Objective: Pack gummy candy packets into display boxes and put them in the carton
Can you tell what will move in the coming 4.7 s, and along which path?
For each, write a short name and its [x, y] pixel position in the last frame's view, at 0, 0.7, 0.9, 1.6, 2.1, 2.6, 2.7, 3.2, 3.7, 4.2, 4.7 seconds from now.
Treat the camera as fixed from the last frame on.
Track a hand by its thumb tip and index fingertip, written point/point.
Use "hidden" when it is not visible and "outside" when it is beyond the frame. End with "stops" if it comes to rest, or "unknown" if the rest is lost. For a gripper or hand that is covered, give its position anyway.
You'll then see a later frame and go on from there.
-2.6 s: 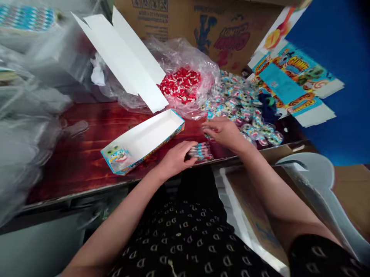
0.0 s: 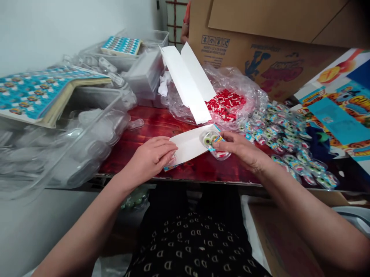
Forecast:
stack of gummy candy packets: [215, 143] [182, 146] [182, 148] [180, 151] [179, 152] [176, 149] stops
stack of gummy candy packets: hidden hidden hidden hidden hidden hidden [283, 161] [255, 156] [233, 163] [230, 162] [233, 156]
gummy candy packet: hidden hidden hidden hidden hidden hidden hidden [271, 148] [271, 148] [262, 155] [264, 164]
left hand: [173, 152]/[178, 151] [166, 161]/[172, 159] [166, 162]/[172, 159] [165, 161]/[170, 158] [163, 160]/[169, 157] [219, 185]/[229, 182] [225, 182]/[234, 181] [243, 169]/[244, 161] [230, 164]/[231, 157] [228, 162]/[229, 153] [233, 157]/[232, 150]
right hand: [212, 144]/[209, 140] [175, 145]/[178, 149] [176, 146]/[178, 150] [175, 147]/[178, 154] [178, 148]/[178, 152] [271, 159]/[267, 154] [281, 161]/[281, 158] [260, 161]/[251, 152] [263, 154]/[251, 140] [261, 157]/[248, 149] [258, 163]/[255, 162]

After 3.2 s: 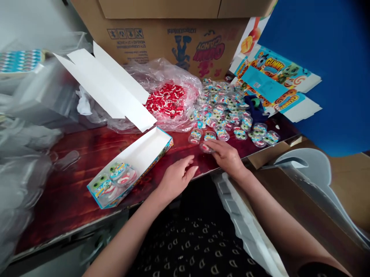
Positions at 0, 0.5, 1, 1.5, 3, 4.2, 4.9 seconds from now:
stack of gummy candy packets: [206, 146] [189, 162] [187, 162] [187, 155] [189, 166] [192, 170] [192, 170]
gummy candy packet: [210, 135] [210, 135] [209, 144] [200, 163] hidden hidden hidden
left hand: [195, 167]/[196, 157] [186, 165]/[187, 156] [184, 164]/[185, 153] [186, 157]/[186, 148] [187, 169]/[190, 159] [186, 174]/[191, 169] [187, 174]/[190, 167]
right hand: [211, 150]/[202, 144] [213, 141]/[199, 132] [215, 142]/[203, 139] [207, 155]/[206, 153] [193, 169]/[187, 166] [190, 155]/[190, 161] [194, 137]/[197, 134]

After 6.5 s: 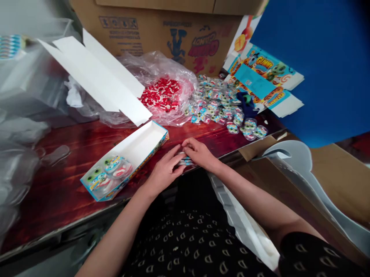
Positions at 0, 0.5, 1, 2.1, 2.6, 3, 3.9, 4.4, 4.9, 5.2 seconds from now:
gummy candy packet: hidden hidden hidden hidden hidden hidden [179, 137] [178, 139] [183, 145] [186, 147]
right hand: [184, 150]/[181, 148] [230, 127]/[235, 127] [203, 133]/[204, 129] [193, 151]/[191, 151] [230, 129]/[225, 126] [238, 125]/[243, 122] [191, 139]/[190, 131] [177, 140]/[181, 131] [185, 147]/[183, 141] [188, 147]/[185, 146]

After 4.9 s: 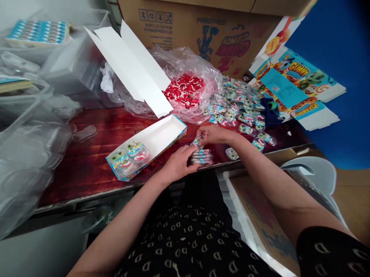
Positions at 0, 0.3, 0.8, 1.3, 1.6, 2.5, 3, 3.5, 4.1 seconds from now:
stack of gummy candy packets: [202, 157] [202, 156] [199, 157] [200, 159] [177, 133] [152, 145] [152, 146] [152, 146] [148, 143]
left hand: [197, 165]/[200, 151] [197, 165]/[200, 151] [198, 165]/[200, 150] [193, 173]/[197, 150] [138, 154]/[148, 150] [133, 156]/[143, 153] [133, 157]/[144, 151] [130, 157]/[142, 152] [189, 170]/[202, 165]
right hand: [200, 144]/[199, 138] [204, 144]/[201, 143] [201, 165]/[199, 152] [202, 162]/[197, 151] [172, 136]/[171, 133] [147, 143]/[149, 148] [146, 144]/[149, 150] [143, 145]/[152, 146] [237, 157]/[229, 146]

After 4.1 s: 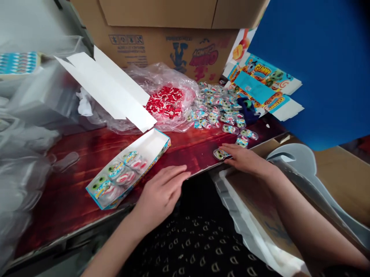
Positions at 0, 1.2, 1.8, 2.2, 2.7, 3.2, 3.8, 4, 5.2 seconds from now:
stack of gummy candy packets: [221, 154] [201, 159] [199, 164] [198, 159] [200, 160] [199, 160] [201, 163] [201, 163] [201, 160]
gummy candy packet: [242, 141] [236, 143] [215, 149] [199, 157] hidden hidden hidden hidden hidden
gummy candy packet: [230, 129] [230, 129] [230, 129] [230, 129] [228, 127] [199, 152] [188, 149] [187, 149] hidden
left hand: [177, 183]/[189, 175] [192, 161]/[194, 153] [192, 165]/[196, 162] [194, 164]/[196, 164] [193, 165]/[197, 158] [194, 166]/[197, 157] [194, 166]/[198, 160] [194, 166]/[198, 161] [194, 165]/[197, 157]
right hand: [225, 158]/[217, 149] [235, 145]/[226, 138] [222, 153]/[213, 145] [201, 157]/[196, 157] [229, 131]/[230, 125] [208, 150]/[195, 145] [190, 150]/[189, 142] [186, 150]/[186, 146] [247, 131]/[247, 130]

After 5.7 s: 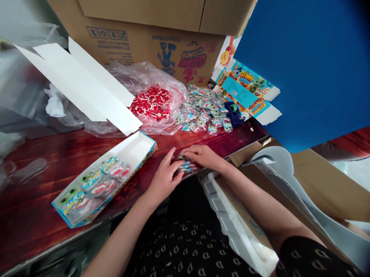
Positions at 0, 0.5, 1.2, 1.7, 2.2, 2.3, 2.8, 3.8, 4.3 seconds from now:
stack of gummy candy packets: [187, 165] [185, 167] [185, 166] [185, 166] [185, 166] [184, 166] [183, 165] [174, 164] [132, 155]
left hand: [180, 172]/[184, 164] [181, 173]/[183, 159] [181, 174]/[182, 164] [182, 175]/[183, 159] [182, 176]/[182, 160] [182, 176]/[180, 155] [182, 177]/[181, 154] [125, 192]/[140, 180] [111, 181]/[123, 173]
right hand: [185, 155]/[183, 158] [193, 127]/[192, 124] [183, 158]/[185, 166] [196, 127]/[193, 121] [180, 153]/[179, 158] [179, 154]/[179, 160] [189, 152]/[181, 148] [172, 167]/[170, 158] [125, 154]/[137, 152]

